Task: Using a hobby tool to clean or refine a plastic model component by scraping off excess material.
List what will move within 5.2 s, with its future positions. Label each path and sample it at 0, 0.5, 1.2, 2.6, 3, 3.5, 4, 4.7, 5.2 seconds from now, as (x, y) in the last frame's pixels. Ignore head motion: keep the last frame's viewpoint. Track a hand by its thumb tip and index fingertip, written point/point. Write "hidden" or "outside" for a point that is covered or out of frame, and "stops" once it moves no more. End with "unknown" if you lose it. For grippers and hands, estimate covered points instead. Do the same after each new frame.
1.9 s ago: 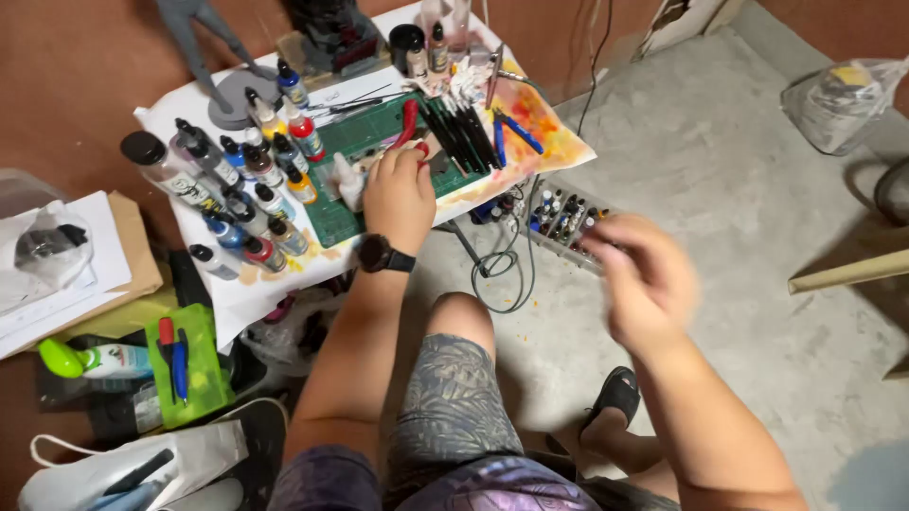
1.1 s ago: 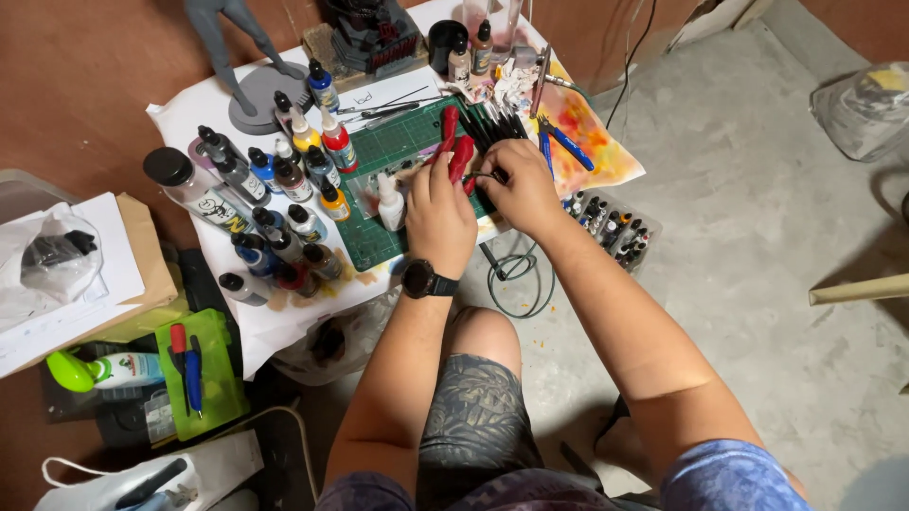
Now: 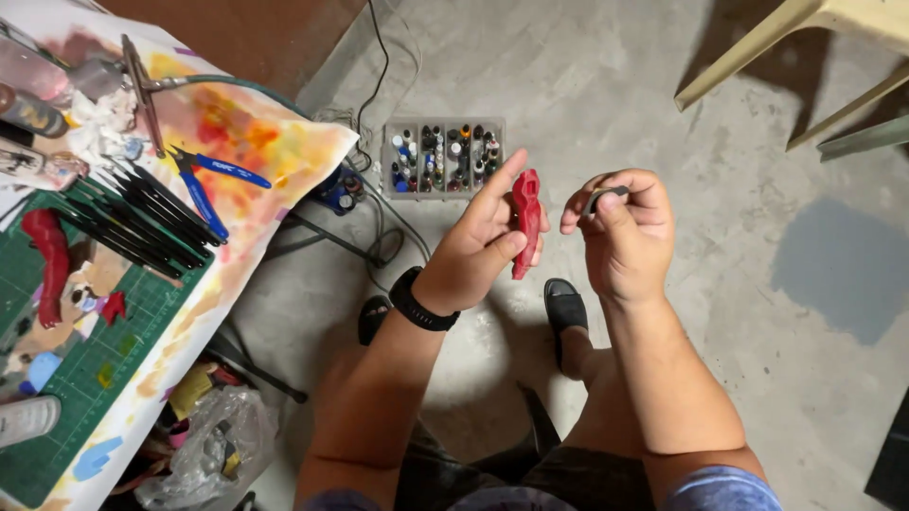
red plastic figure limb: (527, 221) (510, 218) (501, 244) (517, 252) (509, 250) (505, 263) (508, 263) (504, 258) (514, 270)
small folded gray and yellow sandpaper: (604, 197) (568, 254) (552, 269) (543, 269) (582, 248) (531, 283) (520, 270) (543, 268) (522, 298)
left hand: (527, 237)/(521, 158) (503, 209)/(500, 160) (496, 236)/(497, 187) (517, 247)/(525, 202) (508, 237)/(513, 186) (512, 245)/(535, 207) (517, 237)/(535, 204) (508, 234)/(529, 204) (518, 243)/(539, 207)
right hand: (606, 197)/(610, 185) (570, 259)/(576, 254) (551, 269)/(556, 264) (532, 265)/(543, 265) (577, 248)/(588, 246) (528, 278)/(539, 275) (514, 269)/(522, 266) (538, 272)/(555, 269) (515, 301)/(516, 289)

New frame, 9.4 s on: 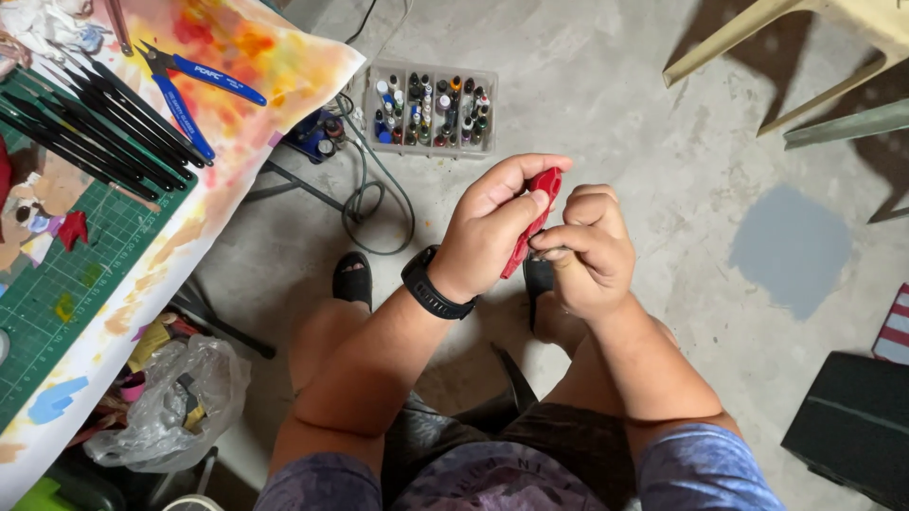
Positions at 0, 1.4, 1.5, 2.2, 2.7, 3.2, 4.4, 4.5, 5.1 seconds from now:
small folded gray and yellow sandpaper: (544, 253) (536, 279) (543, 256) (539, 267) (548, 266) (561, 246) (562, 250) (551, 263) (546, 265)
left hand: (543, 195)/(566, 158) (547, 197)/(573, 161) (544, 196)/(569, 159) (542, 203)/(567, 166) (552, 210)/(583, 182) stops
right hand: (549, 247)/(537, 237) (534, 282)/(521, 262) (549, 260)/(537, 241) (543, 270)/(529, 249) (552, 264)/(538, 246) (565, 245)/(554, 226) (565, 237)/(559, 229) (558, 264)/(548, 249) (552, 272)/(540, 251)

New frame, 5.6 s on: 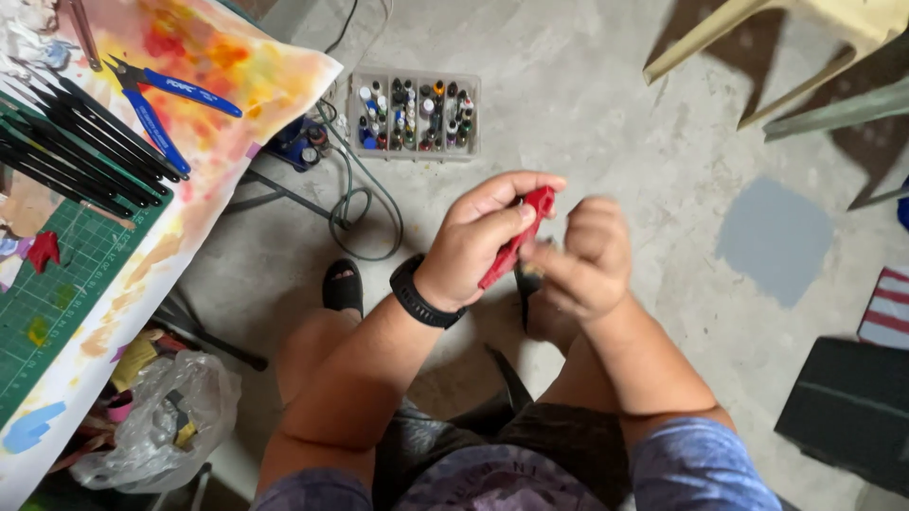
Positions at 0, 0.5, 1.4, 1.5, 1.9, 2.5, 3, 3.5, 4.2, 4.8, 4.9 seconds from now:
red plastic figure limb: (520, 237) (516, 239) (512, 238) (511, 239) (512, 237) (510, 231) (509, 233) (507, 234) (499, 230) (465, 186) (461, 185)
small folded gray and yellow sandpaper: (528, 265) (541, 246) (534, 248) (518, 273) (518, 271) (520, 262) (515, 271) (517, 266) (510, 265) (557, 172) (554, 172)
left hand: (532, 211)/(556, 182) (527, 212)/(555, 185) (521, 213)/(550, 187) (524, 213)/(549, 184) (524, 211)/(550, 184) (522, 204)/(547, 178) (516, 204)/(540, 175) (516, 207)/(541, 178) (509, 201)/(533, 173) (470, 171)/(468, 135) (467, 169)/(464, 134)
right hand: (541, 279)/(523, 244) (557, 234)/(536, 224) (543, 252)/(527, 229) (530, 272)/(512, 255) (526, 267)/(511, 251) (526, 266)/(517, 241) (518, 273)/(507, 251) (519, 267)/(509, 245) (521, 257)/(504, 248) (553, 172)/(548, 163) (550, 173)/(546, 162)

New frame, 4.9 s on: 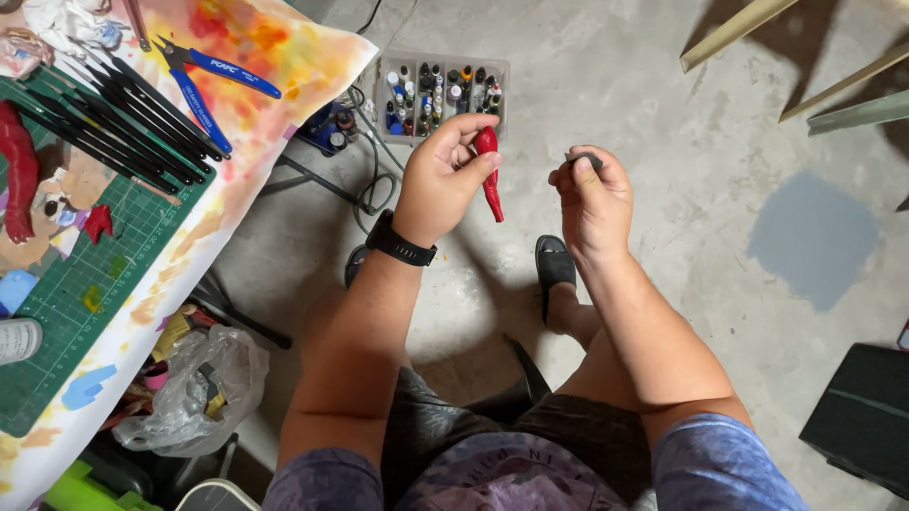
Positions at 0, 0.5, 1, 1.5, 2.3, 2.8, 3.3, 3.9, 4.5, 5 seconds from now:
red plastic figure limb: (490, 173) (479, 169) (509, 189) (519, 196) (516, 191) (502, 175) (505, 180) (519, 185) (541, 217) (533, 223)
small folded gray and yellow sandpaper: (585, 162) (582, 158) (573, 191) (551, 199) (549, 187) (532, 217) (535, 220) (568, 179) (573, 194) (574, 206)
left hand: (496, 157)/(495, 121) (489, 152)/(479, 117) (508, 170)/(524, 134) (517, 176)/(533, 143) (510, 171)/(524, 143) (494, 159)/(505, 128) (493, 163)/(504, 135) (517, 176)/(523, 136) (547, 203)/(555, 169) (539, 203)/(548, 181)
right hand: (580, 163)/(578, 152) (580, 163)/(574, 153) (572, 189)/(572, 174) (523, 203)/(531, 184) (520, 202)/(536, 169) (497, 222)/(504, 210) (497, 220)/(506, 221) (561, 186)/(571, 150) (555, 197)/(567, 185) (544, 204)/(559, 202)

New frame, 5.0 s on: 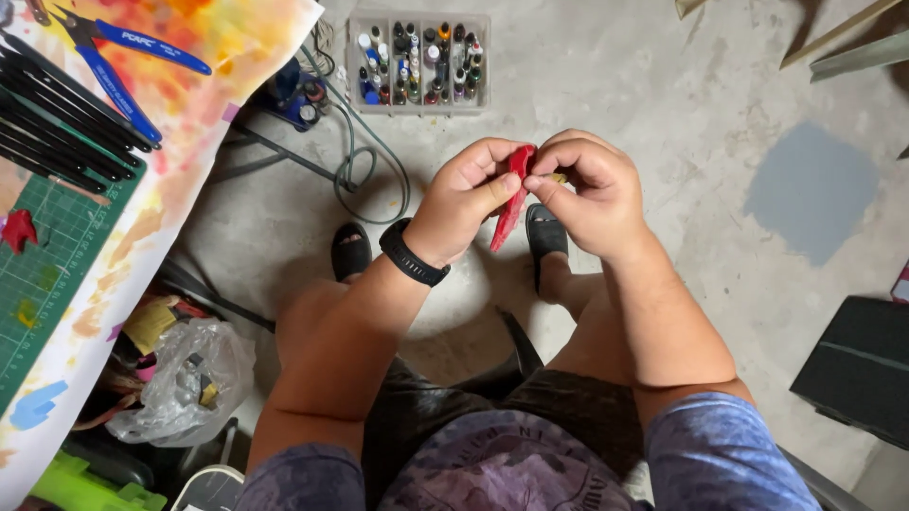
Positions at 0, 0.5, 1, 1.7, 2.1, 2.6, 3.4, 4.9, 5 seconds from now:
left hand: (517, 175)/(527, 150) (524, 184)/(535, 166) (520, 181)/(531, 165) (524, 186)/(532, 172) (520, 188)/(529, 172) (521, 191)/(531, 173) (520, 190)/(534, 175) (520, 186)/(532, 167) (521, 184)/(533, 162)
right hand: (522, 177)/(539, 174) (532, 176)/(541, 178) (525, 181)/(535, 186) (522, 184)/(534, 185) (520, 188)/(534, 188) (525, 179)/(537, 183) (522, 182)/(532, 186) (536, 162)/(547, 166) (538, 163)/(552, 163)

